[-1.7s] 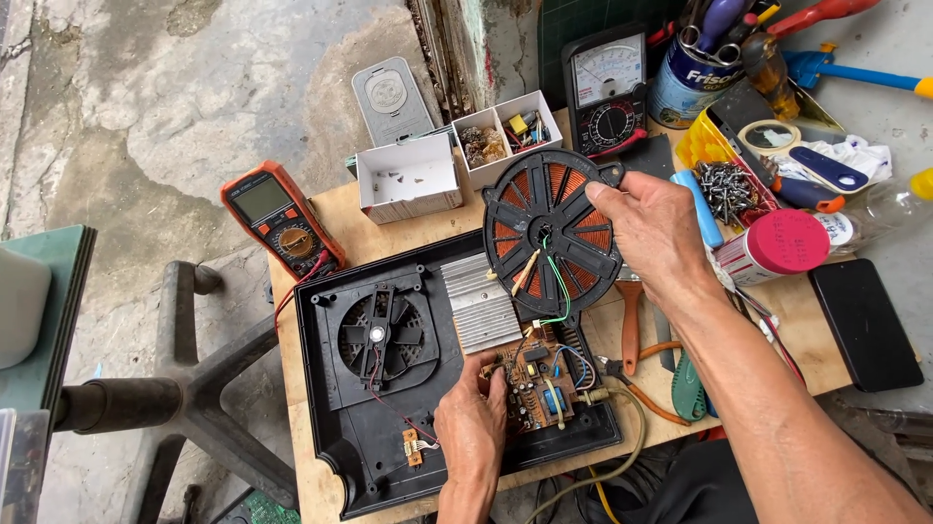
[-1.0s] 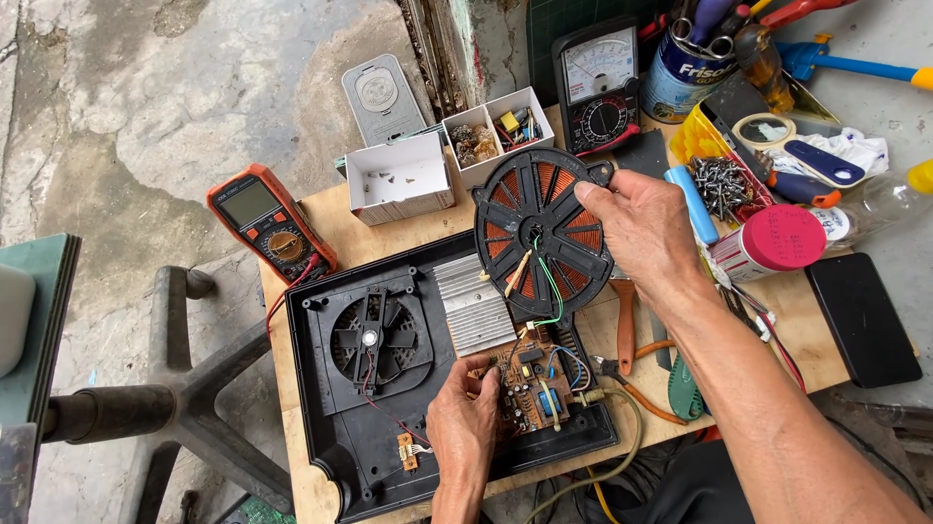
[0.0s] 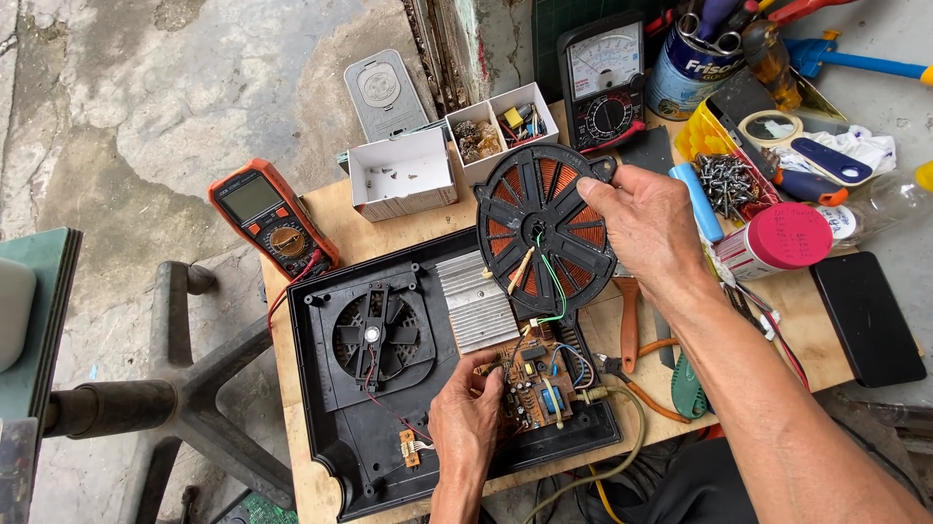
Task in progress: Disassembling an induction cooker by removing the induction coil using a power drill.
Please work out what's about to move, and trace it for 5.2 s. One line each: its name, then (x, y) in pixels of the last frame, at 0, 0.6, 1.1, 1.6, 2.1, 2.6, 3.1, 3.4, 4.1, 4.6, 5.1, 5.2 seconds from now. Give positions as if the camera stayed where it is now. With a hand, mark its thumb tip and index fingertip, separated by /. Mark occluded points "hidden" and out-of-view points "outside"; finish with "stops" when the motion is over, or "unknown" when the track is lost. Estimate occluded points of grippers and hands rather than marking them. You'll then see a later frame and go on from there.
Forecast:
round copper induction coil: (545, 229) (546, 228) (550, 228) (556, 233) (559, 238) (560, 239) (557, 238) (558, 237) (562, 239) (562, 240) (526, 247) (495, 267)
right hand: (583, 184)/(572, 190) (584, 185)/(582, 199) (604, 193)/(607, 182) (602, 192)/(612, 178) (606, 201)/(602, 196) (613, 201)/(617, 195) (605, 200)/(600, 197) (607, 201)/(603, 198) (609, 201)/(607, 199) (611, 201)/(608, 197) (545, 224)/(541, 217) (502, 263)/(502, 243)

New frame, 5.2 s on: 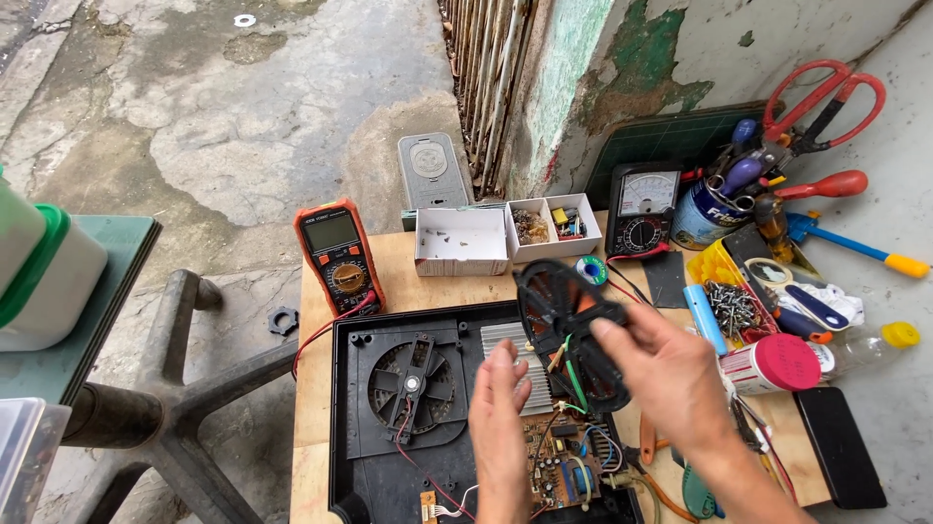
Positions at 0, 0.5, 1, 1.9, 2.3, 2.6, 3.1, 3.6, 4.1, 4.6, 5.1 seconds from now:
round copper induction coil: (573, 336) (506, 397) (496, 410) (487, 401) stops
yellow and black cordless drill: hidden hidden hidden hidden outside outside outside outside (879, 420) (762, 330) (756, 325)
green utility knife: (698, 492) (698, 492) (713, 471) (727, 454) stops
left hand: (499, 358)/(512, 341) (466, 388)/(475, 389) (451, 409)/(441, 407) (434, 394)/(414, 386) (470, 388)/(425, 353) (631, 412)/(608, 327) outside/(552, 485) outside/(584, 508) (564, 433)/(581, 382) (560, 438)/(578, 385) (565, 450)/(578, 387)
right hand: (602, 332)/(596, 317) (483, 484)/(486, 432) (702, 435)/(738, 424) (716, 471)/(728, 443) unknown

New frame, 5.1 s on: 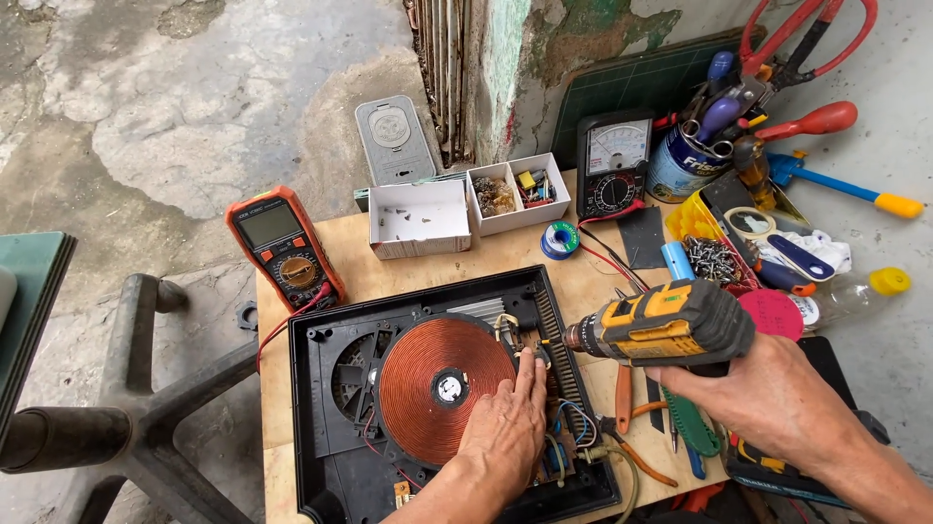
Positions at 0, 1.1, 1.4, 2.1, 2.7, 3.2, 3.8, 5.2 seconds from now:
yellow and black cordless drill: (668, 326) (623, 314) (645, 306) (713, 316) (787, 275) (738, 241) (804, 363) (743, 415)
left hand: (529, 430)/(540, 363) (526, 408)/(543, 361) (548, 362)/(532, 338) (549, 341)/(538, 348) (542, 334)/(530, 341) (540, 333)/(529, 345) (520, 358)/(514, 347) (519, 363)/(522, 350)
right hand: (660, 372)/(650, 335) (607, 356)/(600, 345) (612, 353)/(597, 342) (629, 364)/(618, 337) (656, 316)/(654, 308) (632, 291)/(626, 293) (648, 391)/(643, 383) (615, 412)/(635, 404)

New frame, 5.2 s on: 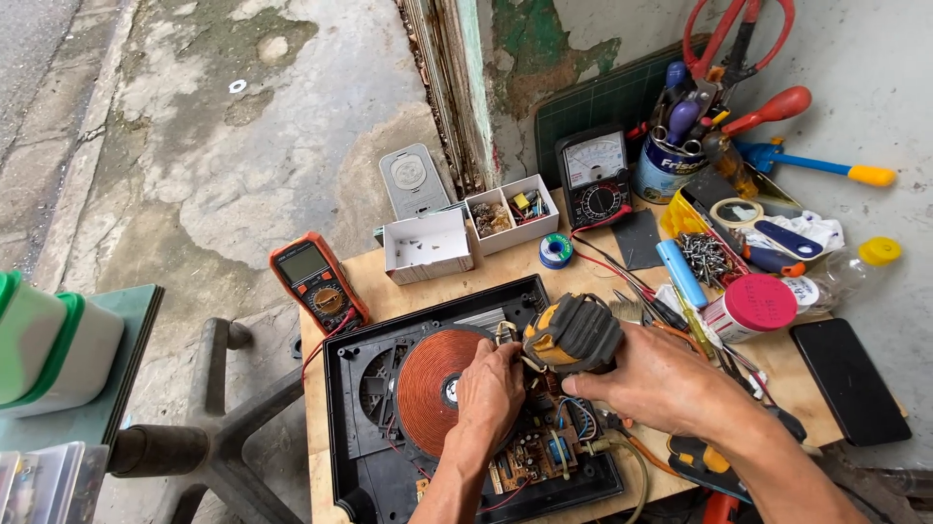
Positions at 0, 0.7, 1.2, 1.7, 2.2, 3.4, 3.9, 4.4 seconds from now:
yellow and black cordless drill: (573, 336) (537, 293) (525, 297) (527, 301) (540, 301) (650, 294) (659, 280) (654, 288)
left hand: (517, 360)/(523, 349) (521, 370)/(523, 354) (518, 384)/(512, 344) (513, 368)/(519, 355) (520, 357)/(503, 349) (528, 334)/(510, 347) (524, 346)/(518, 342) (537, 342)/(535, 339)
right hand: (570, 382)/(595, 377) (557, 343)/(575, 336) (554, 329)/(562, 325) (547, 332)/(559, 330) (556, 336)/(557, 330) (608, 335)/(602, 327) (617, 321)/(633, 354) (613, 333)/(614, 352)

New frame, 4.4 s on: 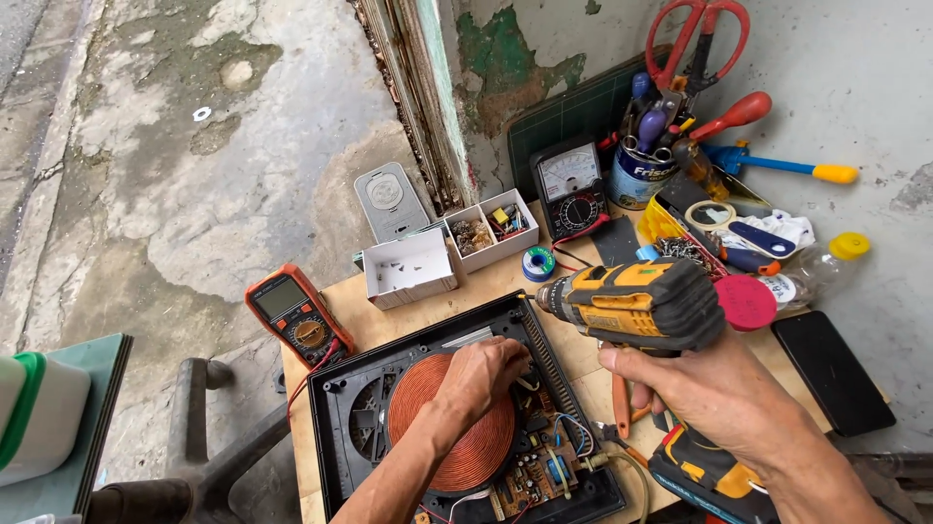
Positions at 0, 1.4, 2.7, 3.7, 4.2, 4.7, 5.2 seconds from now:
yellow and black cordless drill: (639, 304) (642, 315) (663, 331) hidden hidden hidden hidden
left hand: (527, 361)/(525, 357) (522, 344)/(521, 361) (522, 352)/(516, 365) (533, 372)/(530, 355) (534, 367)/(532, 364) (480, 371)/(487, 365) (492, 380)/(493, 375)
right hand: (602, 353)/(606, 372) (616, 365)/(630, 387) (641, 381)/(651, 435) unknown

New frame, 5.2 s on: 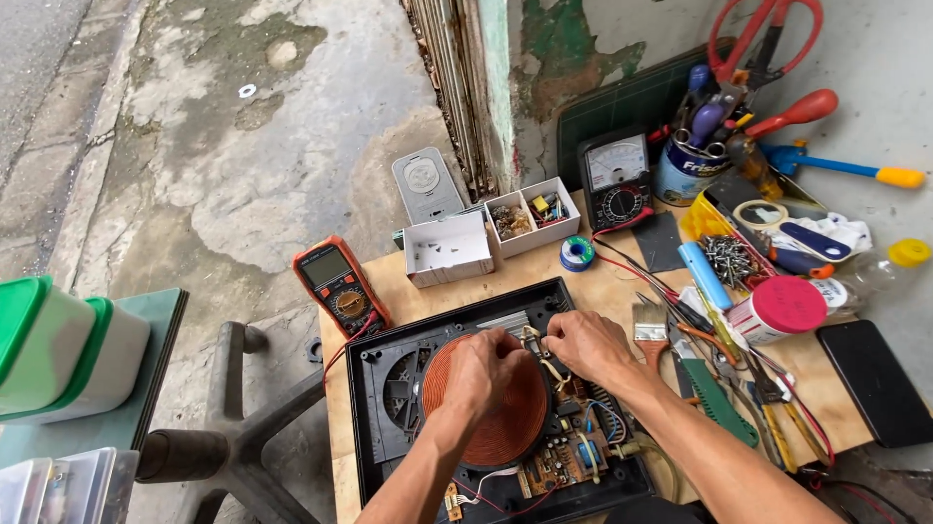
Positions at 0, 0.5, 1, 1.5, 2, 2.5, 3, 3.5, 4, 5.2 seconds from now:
round copper induction coil: (483, 399) (483, 399) (483, 399) (483, 399) (483, 399) (483, 399) (476, 394) (490, 399) (500, 434) outside
left hand: (526, 358)/(527, 354) (546, 366)/(545, 359) (541, 355)/(544, 358) (546, 353)/(544, 353) (487, 305)/(489, 306) (434, 257)/(438, 253) (420, 398)/(406, 385) (442, 386)/(422, 365) (438, 477)/(426, 438) outside/(414, 514)
right hand: (548, 341)/(547, 347) (547, 344)/(544, 351) (547, 346)/(541, 346) (547, 342)/(540, 343) (553, 352)/(545, 350) (565, 336)/(555, 332) (537, 367)/(538, 356) (546, 373)/(535, 357) (579, 389)/(563, 346) (585, 449)/(548, 427)

